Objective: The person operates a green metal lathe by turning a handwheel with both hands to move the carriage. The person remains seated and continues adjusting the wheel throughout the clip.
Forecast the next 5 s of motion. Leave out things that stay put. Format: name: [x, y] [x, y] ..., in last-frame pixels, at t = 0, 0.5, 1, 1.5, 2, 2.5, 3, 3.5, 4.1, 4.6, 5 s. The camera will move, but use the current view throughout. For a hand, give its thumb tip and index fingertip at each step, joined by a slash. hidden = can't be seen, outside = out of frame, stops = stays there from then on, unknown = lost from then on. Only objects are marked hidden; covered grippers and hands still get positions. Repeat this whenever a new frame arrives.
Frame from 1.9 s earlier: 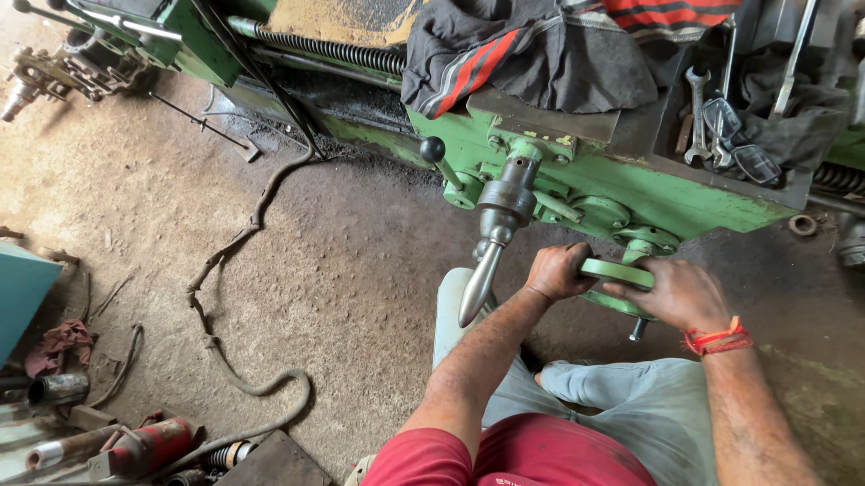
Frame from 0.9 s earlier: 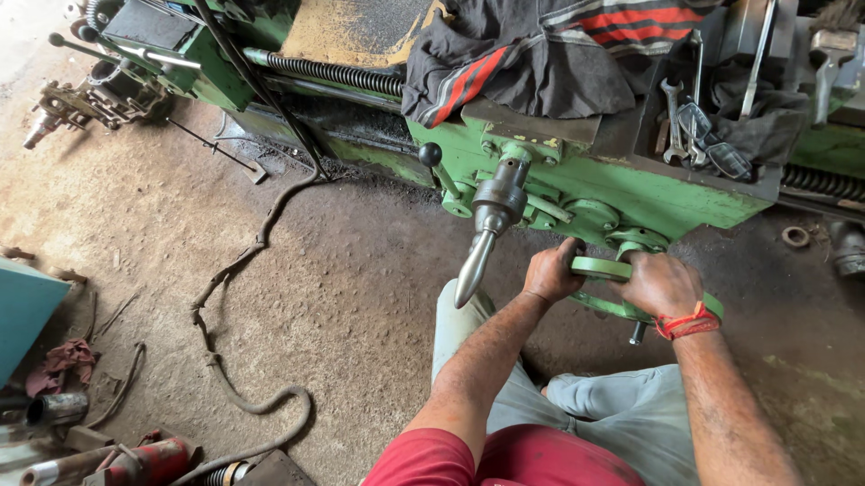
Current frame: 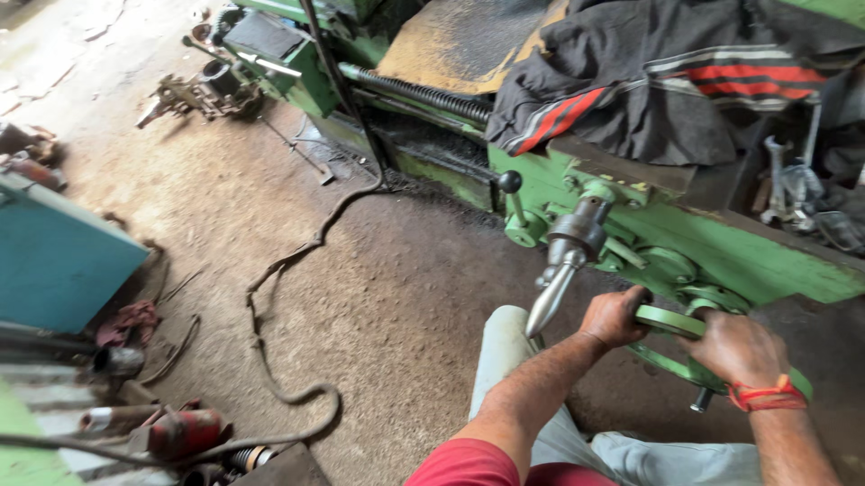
green lathe handwheel: [714, 354] [675, 353] [672, 348] [680, 351] [680, 350] [685, 352] stops
left hand: [652, 321]/[649, 294] [615, 318]/[618, 303] [618, 314]/[619, 299] [627, 315]/[622, 299] stops
right hand: [678, 341]/[693, 322] [641, 339]/[668, 331] [642, 336]/[665, 329] stops

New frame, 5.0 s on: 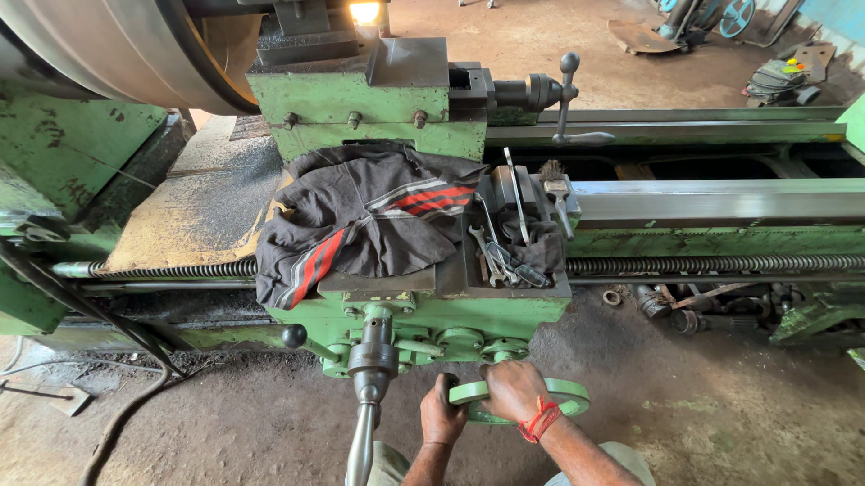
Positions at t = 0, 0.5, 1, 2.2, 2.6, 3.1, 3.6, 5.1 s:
left hand: [466, 393]/[455, 378] [469, 394]/[455, 379] [470, 394]/[455, 379] [482, 386]/[471, 372] [484, 389]/[464, 367] [486, 389]/[471, 375] [479, 393]/[467, 370] [468, 400]/[460, 380]
right hand: [485, 401]/[492, 382] [484, 401]/[491, 383] [485, 401]/[491, 383] [502, 391]/[503, 375] [503, 391]/[507, 375] [503, 392]/[508, 375] [484, 406]/[498, 378] [461, 403]/[487, 382]

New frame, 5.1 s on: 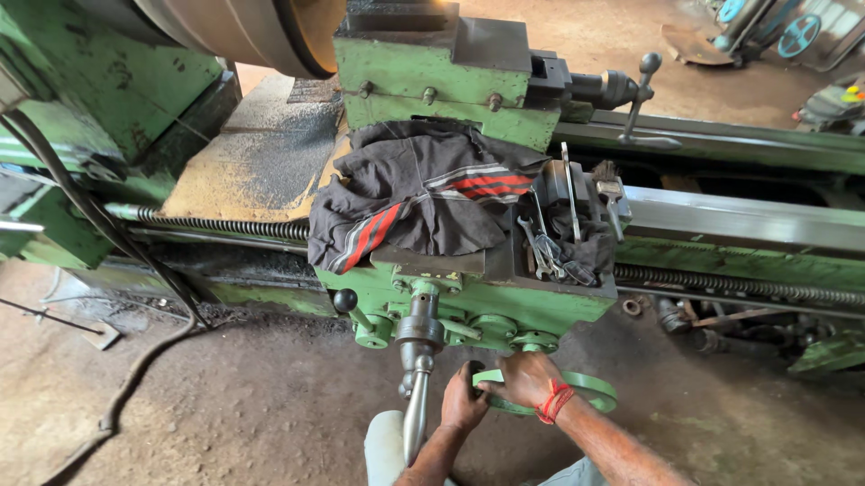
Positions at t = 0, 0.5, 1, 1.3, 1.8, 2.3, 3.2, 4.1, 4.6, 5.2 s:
left hand: [488, 386]/[481, 367] [505, 379]/[497, 364] [492, 382]/[487, 372] [490, 382]/[478, 379] [489, 376]/[475, 381] [496, 375]/[483, 377] [496, 381]/[486, 376] [494, 374]/[479, 380] [499, 382]/[485, 376] [500, 382]/[487, 374]
right hand: [483, 388]/[508, 371] [471, 370]/[484, 345] [498, 378]/[518, 359] [541, 392]/[557, 368] stops

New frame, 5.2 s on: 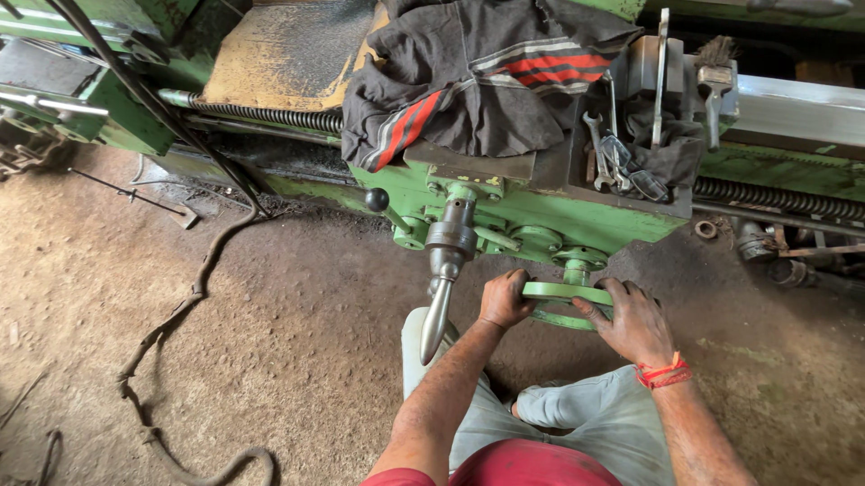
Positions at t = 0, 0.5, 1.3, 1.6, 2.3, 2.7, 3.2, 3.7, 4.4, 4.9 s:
green lathe handwheel: [576, 304] [575, 305] [574, 304] [574, 302] [567, 303] [581, 307] [582, 310] [584, 304] [594, 300] [595, 299]
left hand: [538, 293]/[525, 284] [532, 288]/[519, 287] [532, 293]/[522, 285] [535, 292]/[524, 284] [526, 291]/[514, 287] [536, 297]/[528, 283] [536, 292]/[525, 288] [553, 299]/[544, 278] stops
right hand: [577, 306]/[603, 288] [572, 305]/[600, 289] [573, 303]/[599, 286] [572, 302]/[597, 283] [562, 303]/[591, 283] [550, 303]/[584, 281] [546, 307]/[582, 289] [561, 302]/[592, 283] [567, 298]/[598, 279] [566, 300]/[601, 284]

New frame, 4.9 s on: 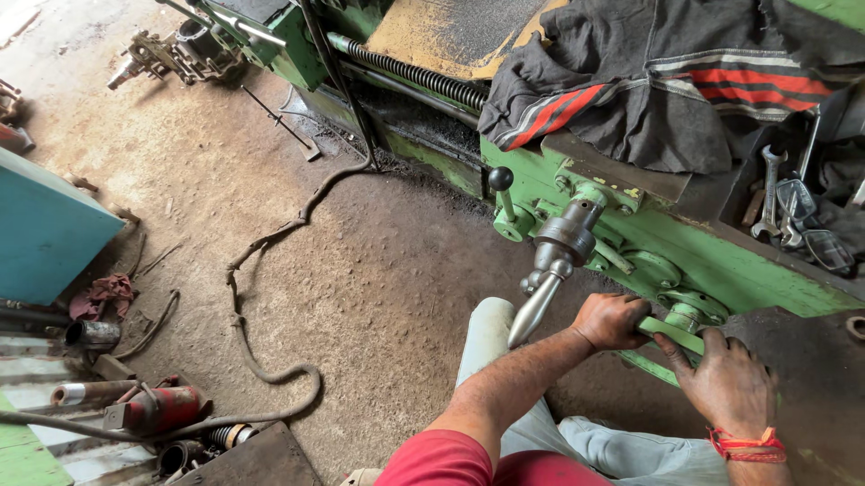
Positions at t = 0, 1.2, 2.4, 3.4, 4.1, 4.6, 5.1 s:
left hand: [646, 335]/[641, 315] [647, 339]/[642, 316] [655, 335]/[647, 312] [671, 336]/[668, 313] [663, 335]/[657, 314] [659, 335]/[651, 316] [655, 335]/[649, 315]
right hand: [657, 344]/[705, 341] [656, 345]/[705, 341] [664, 342]/[717, 337] [685, 349]/[742, 360] [673, 348]/[730, 354] [665, 344]/[720, 347] [661, 342]/[716, 345]

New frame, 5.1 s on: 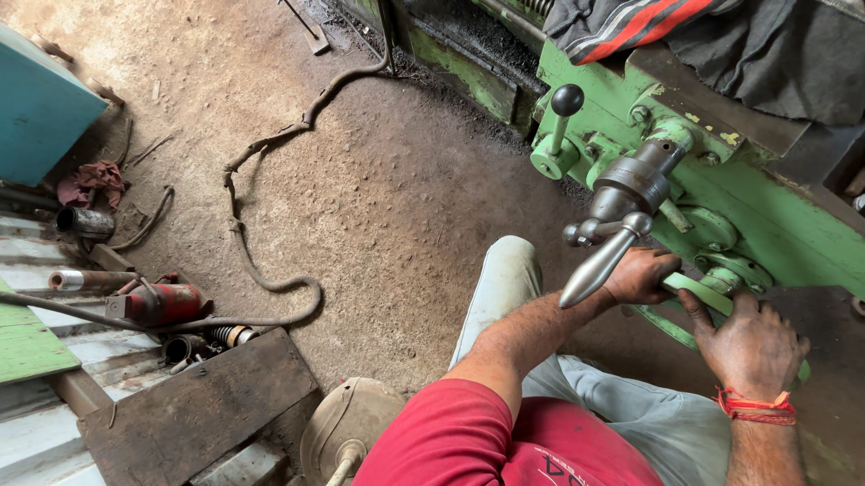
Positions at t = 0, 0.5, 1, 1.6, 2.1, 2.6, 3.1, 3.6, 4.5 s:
green lathe handwheel: [716, 319] [715, 319] [714, 321] [715, 322] [712, 323] [713, 322] [712, 317] [678, 322] hidden
left hand: [675, 293]/[675, 273] [668, 293]/[671, 271] [668, 291]/[672, 268] [662, 290]/[663, 271] [657, 292]/[659, 272] [657, 289]/[653, 270] [649, 282]/[644, 265] [632, 283]/[628, 267] [633, 265]/[620, 253]
right hand: [682, 302]/[737, 311] [681, 302]/[736, 314] [678, 300]/[731, 312] [669, 297]/[723, 307] [666, 297]/[721, 304] [663, 296]/[718, 302] [659, 287]/[702, 300] [623, 280]/[651, 297] unknown

